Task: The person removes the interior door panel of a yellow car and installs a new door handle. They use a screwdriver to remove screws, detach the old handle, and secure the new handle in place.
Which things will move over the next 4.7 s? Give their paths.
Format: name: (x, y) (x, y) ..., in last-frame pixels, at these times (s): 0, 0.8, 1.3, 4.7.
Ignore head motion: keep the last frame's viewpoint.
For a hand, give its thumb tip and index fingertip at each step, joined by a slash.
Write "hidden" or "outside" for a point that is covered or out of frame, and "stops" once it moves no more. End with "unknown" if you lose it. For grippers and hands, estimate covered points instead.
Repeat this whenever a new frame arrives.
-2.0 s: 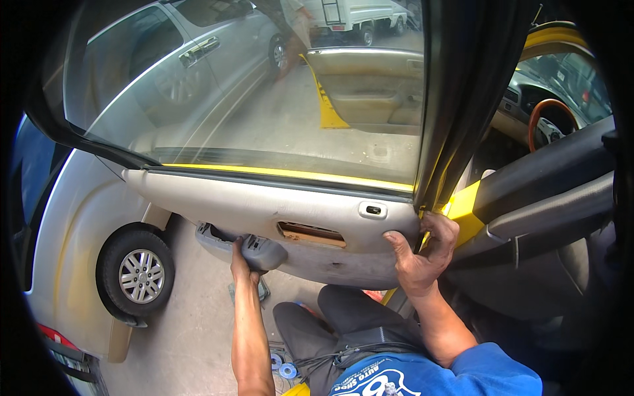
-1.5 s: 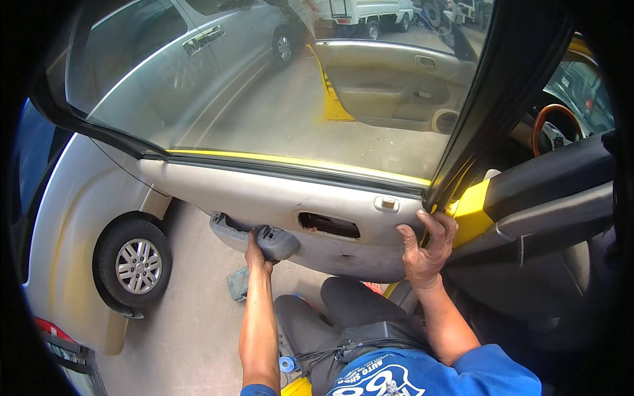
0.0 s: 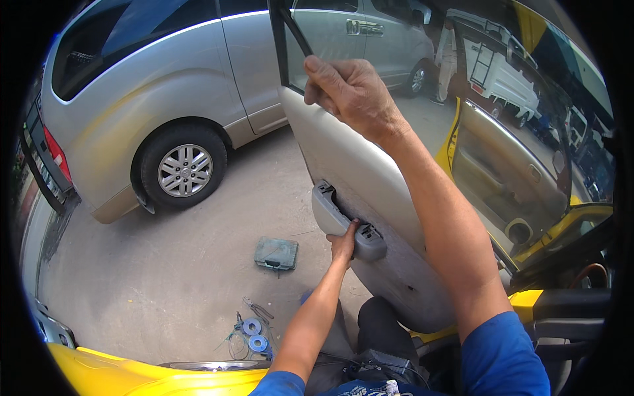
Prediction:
gray interior door panel: (369, 203) (411, 234) (411, 241) (404, 237)
left hand: (358, 220)/(331, 235) (416, 209)/(419, 194) (423, 211)/(428, 200) (400, 346)/(392, 312)
right hand: (314, 83)/(321, 112) (445, 300)/(442, 310) (392, 296)/(406, 300) (418, 336)/(420, 321)

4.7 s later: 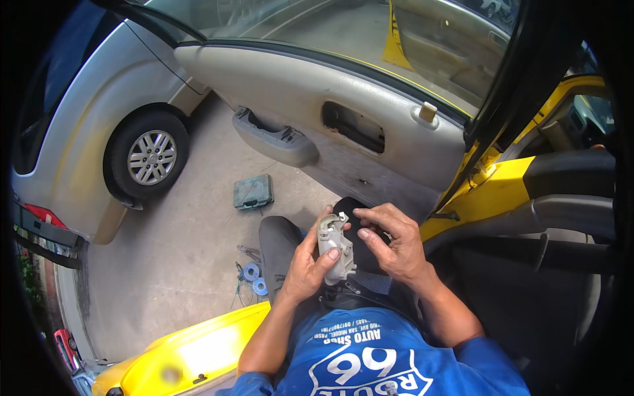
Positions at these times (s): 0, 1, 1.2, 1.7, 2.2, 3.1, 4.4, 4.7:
gray plastic door handle: (336, 248) (326, 238) (324, 239) (323, 244) (325, 246) (320, 250) (319, 254) (312, 248)
left hand: (338, 250)/(330, 210) (333, 254)/(320, 206) (335, 259)/(318, 207) (333, 266)/(321, 214) (334, 265)/(327, 215) (326, 256)/(323, 234) (334, 266)/(314, 208) (329, 271)/(309, 209)
right hand: (365, 234)/(360, 215) (343, 222)/(338, 209) (343, 227)/(341, 214) (341, 236)/(340, 223) (345, 235)/(341, 225) (340, 255)/(336, 242) (330, 229)/(328, 216) (337, 233)/(334, 224)

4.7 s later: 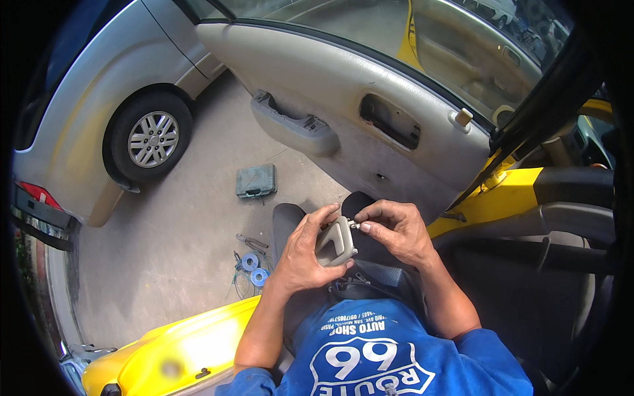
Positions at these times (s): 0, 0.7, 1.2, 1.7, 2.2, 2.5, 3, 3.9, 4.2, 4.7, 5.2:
gray plastic door handle: (336, 243) (338, 243) (339, 250) (357, 249) (363, 258) (360, 262) (360, 266) (356, 263) (357, 264) (345, 231) (350, 179)
left hand: (350, 266)/(335, 202) (342, 265)/(339, 206) (342, 274)/(341, 207) (346, 268)/(365, 223) (361, 280)/(367, 220) (365, 287)/(364, 222) (365, 288)/(368, 225) (361, 286)/(357, 225) (364, 286)/(360, 220) (355, 227)/(339, 191) (332, 147)/(344, 143)
right hand: (362, 228)/(358, 219) (367, 231)/(369, 223) (370, 242)/(374, 233) (378, 233)/(384, 232) (394, 244)/(391, 237) (397, 253)/(392, 246) (392, 263)/(394, 257) (384, 261)/(383, 251) (381, 261)/(381, 253) (384, 197)/(381, 180) (377, 127)/(367, 135)

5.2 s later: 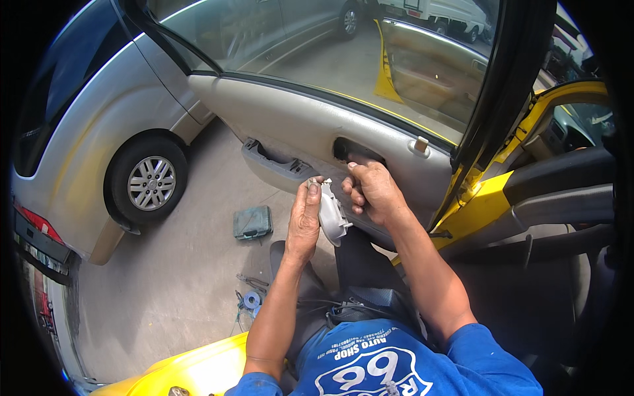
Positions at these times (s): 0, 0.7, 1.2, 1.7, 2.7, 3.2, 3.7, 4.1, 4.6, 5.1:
gray plastic door handle: (332, 213) (330, 200) (329, 194) (311, 208) (255, 270) (209, 277) (257, 273) (256, 277) (256, 282) (256, 286)
left hand: (312, 186)/(325, 182) (315, 170)/(320, 168) (315, 156)/(320, 169) (298, 171)/(301, 167) (228, 253)/(244, 241) (180, 273)/(191, 266) (238, 257)/(250, 255) (255, 275)/(266, 280) (241, 274)/(253, 280) (236, 271)/(250, 273)
right hand: (351, 164)/(344, 172) (343, 173)/(337, 155) (371, 218)/(365, 200) (339, 183)/(339, 155) (446, 333)/(444, 327) (447, 298)/(439, 290) (493, 385)/(496, 383) outside (383, 392)/outside (414, 383)/(414, 386)

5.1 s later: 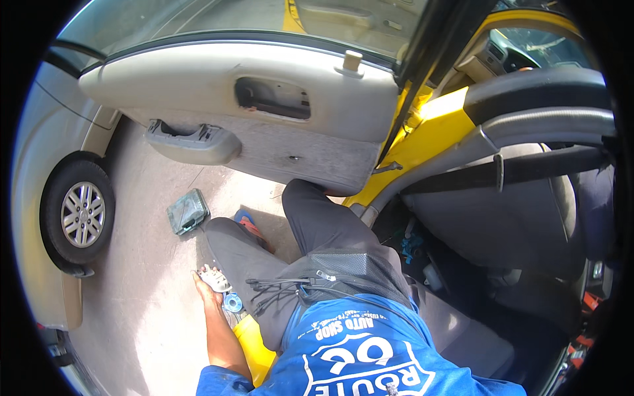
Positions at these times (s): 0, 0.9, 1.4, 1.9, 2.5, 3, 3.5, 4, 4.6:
gray plastic door handle: (214, 279) (207, 256) (218, 244) (256, 247) (263, 193) (298, 203) (307, 192) (311, 195) (313, 196)
black needle-nose pliers: hidden (273, 141) (241, 131) (223, 166) (213, 158) (239, 128) (230, 126) (235, 110) (230, 119)
left hand: (189, 272)/(203, 268) (165, 243)/(192, 225) (170, 223)/(205, 206) (217, 203)/(253, 199) (215, 169)/(242, 152) (242, 134)/(235, 144) (234, 132)/(226, 154) (237, 114)/(224, 142) (240, 122)/(229, 151)
right hand: (410, 322)/(410, 325) (259, 166)/(253, 142) (226, 142)/(223, 138) (220, 161)/(218, 172) (266, 208)/(266, 157) (301, 244)/(291, 184) (310, 225)/(297, 173) (318, 229)/(296, 181) (319, 231)/(299, 178)

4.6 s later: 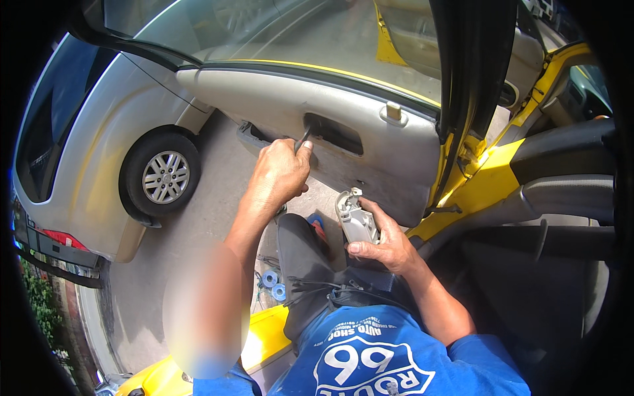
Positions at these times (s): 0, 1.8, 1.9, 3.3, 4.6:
gray plastic door handle: (358, 220) (332, 186) (330, 181) (312, 152) (310, 162)
left hand: (309, 145)/(299, 167) (308, 142)/(303, 163) (308, 143)/(302, 163) (271, 137)/(285, 144) (284, 149)/(292, 150)
right hand: (349, 250)/(354, 201) (324, 213)/(335, 181) (320, 208)/(334, 178) (307, 151)/(299, 147) (318, 171)/(307, 153)

